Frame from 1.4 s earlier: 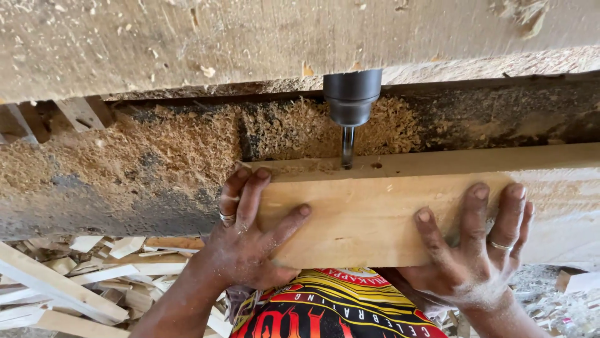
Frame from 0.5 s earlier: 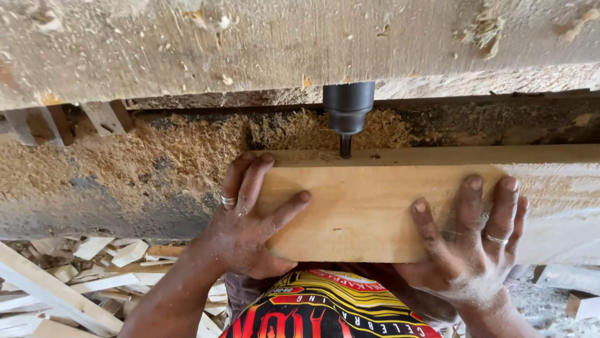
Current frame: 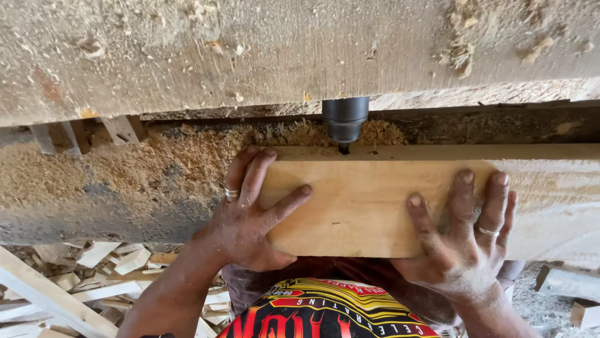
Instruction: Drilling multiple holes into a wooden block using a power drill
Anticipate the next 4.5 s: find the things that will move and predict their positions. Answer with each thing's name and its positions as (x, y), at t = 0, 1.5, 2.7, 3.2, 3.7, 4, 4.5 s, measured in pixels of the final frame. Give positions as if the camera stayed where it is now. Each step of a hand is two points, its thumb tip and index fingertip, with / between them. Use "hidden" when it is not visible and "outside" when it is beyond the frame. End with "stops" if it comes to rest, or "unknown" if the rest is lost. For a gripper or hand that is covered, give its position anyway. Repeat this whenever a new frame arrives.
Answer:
light wooden plank: (417, 204) (403, 236) (410, 219) (412, 214) (413, 202) (415, 194) (419, 201)
left hand: (300, 248)/(309, 193) (299, 283)/(303, 237) (294, 266)/(299, 213) (299, 263)/(303, 208) (304, 255)/(306, 192) (301, 247)/(306, 185) (303, 252)/(307, 184)
right hand: (382, 233)/(412, 192) (365, 281)/(398, 231) (368, 255)/(396, 213) (368, 259)/(404, 209) (388, 232)/(411, 197) (377, 244)/(415, 194) (382, 241)/(417, 199)

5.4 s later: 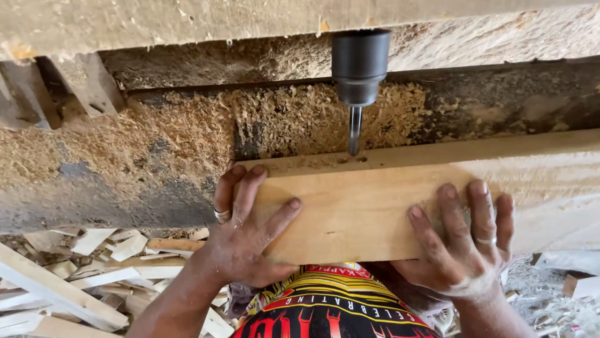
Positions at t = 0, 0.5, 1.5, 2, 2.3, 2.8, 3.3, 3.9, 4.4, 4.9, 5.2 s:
light wooden plank: (414, 204) (416, 198) (414, 192) (427, 194) (426, 189) (427, 176) (426, 174) (425, 195) (416, 188) (417, 233) (418, 201)
left hand: (303, 264)/(300, 205) (300, 253)/(301, 200) (302, 249)/(301, 199) (302, 254)/(302, 197) (302, 251)/(300, 191) (297, 239)/(301, 176) (294, 233)/(302, 171) (299, 253)/(302, 199) (302, 259)/(290, 183) (257, 210)/(226, 181) (255, 177)/(238, 149)
right hand: (388, 236)/(412, 205) (391, 235)/(418, 201) (383, 245)/(415, 198) (387, 235)/(419, 199) (391, 222)/(419, 191) (385, 215)/(423, 175) (399, 210)/(423, 172) (391, 227)/(415, 197) (388, 227)/(407, 191) (378, 252)/(400, 215) (379, 228)/(402, 187)

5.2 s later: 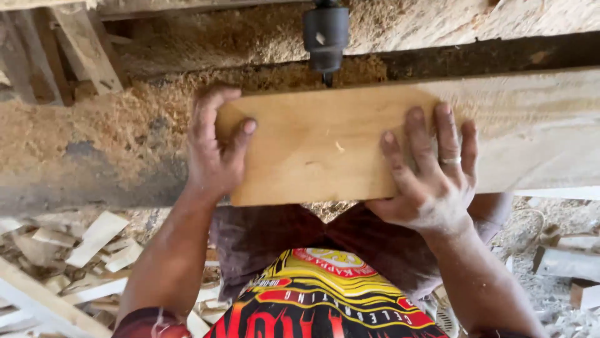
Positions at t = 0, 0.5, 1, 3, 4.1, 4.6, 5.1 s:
light wooden plank: (398, 141) (420, 161) (422, 173) (405, 166) (413, 145) (418, 128) (432, 127)
left hand: (253, 120)/(238, 96) (260, 137)/(246, 109) (261, 150)/(248, 125) (250, 148)/(237, 121) (255, 102)/(242, 77) (247, 80)/(236, 56) (259, 89)/(246, 69)
right hand: (367, 176)/(386, 132) (367, 193)/(398, 151) (517, 129)/(579, 101) (546, 144)/(532, 143) (548, 135)/(561, 120) (534, 91)/(588, 68) (526, 103)/(580, 83)

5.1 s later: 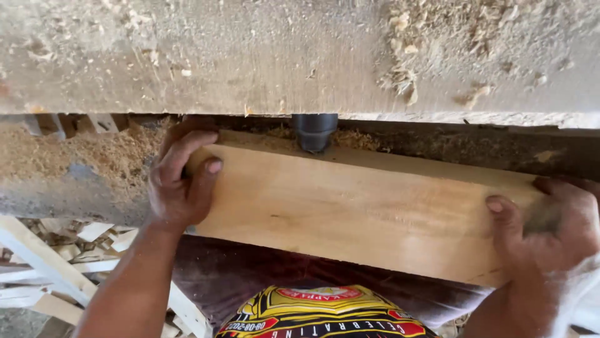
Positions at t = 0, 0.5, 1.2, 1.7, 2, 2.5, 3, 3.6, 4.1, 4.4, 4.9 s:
light wooden plank: (386, 211) (405, 262) (352, 206) (363, 215) (361, 218) (372, 212) (380, 255) (377, 264) (397, 283) (401, 257) (407, 270)
left hand: (222, 158)/(213, 137) (207, 182)/(201, 155) (207, 165)/(200, 144) (205, 149)/(198, 129) (215, 176)/(210, 155) (207, 149)/(202, 123) (201, 181)/(201, 148) (207, 218)/(203, 191) (212, 208)/(205, 181) (215, 182)/(207, 155) (218, 191)/(214, 165)
right hand: (491, 192)/(547, 181) (382, 301)/(424, 233) (375, 248)/(398, 189) (367, 241)/(408, 184) (377, 253)/(410, 193) (363, 242)/(413, 176) (412, 289)/(466, 224) (463, 234)/(536, 224) (465, 242)/(543, 240) (463, 223)/(550, 226) (461, 228)/(544, 230)

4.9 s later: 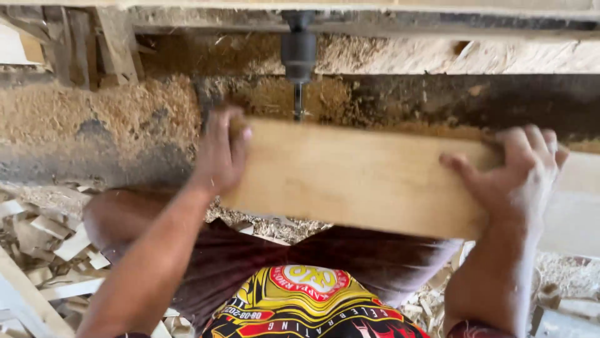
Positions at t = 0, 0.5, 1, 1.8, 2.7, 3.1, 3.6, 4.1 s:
light wooden plank: (398, 183) (402, 182) (400, 175) (391, 171) (384, 176) (385, 182) (396, 200) (402, 203)
left hand: (247, 125)/(242, 108) (250, 130)/(243, 115) (254, 113)/(248, 99) (260, 121)/(233, 84) (259, 123)/(228, 81) (269, 134)/(238, 91) (271, 147)/(240, 106) (281, 156)/(249, 119)
right hand: (437, 154)/(497, 147) (443, 156)/(499, 142) (460, 140)/(511, 127) (476, 138)/(520, 130) (488, 163)/(525, 160) (500, 175)/(511, 184) (495, 174)/(524, 165) (503, 185)/(499, 187)

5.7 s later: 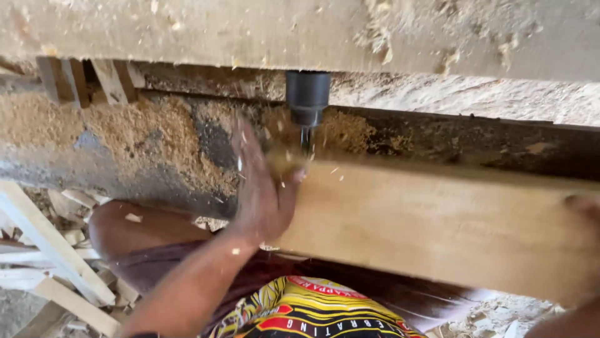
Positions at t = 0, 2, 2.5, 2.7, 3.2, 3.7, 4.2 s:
light wooden plank: (427, 225) (374, 192) (367, 202) (373, 199) (412, 225) (414, 210) (420, 230)
left hand: (296, 171)/(246, 131) (298, 177)/(251, 132) (296, 171)/(254, 125) (289, 154)/(251, 104) (276, 161)/(261, 116) (256, 142)/(227, 99) (258, 158)/(229, 116)

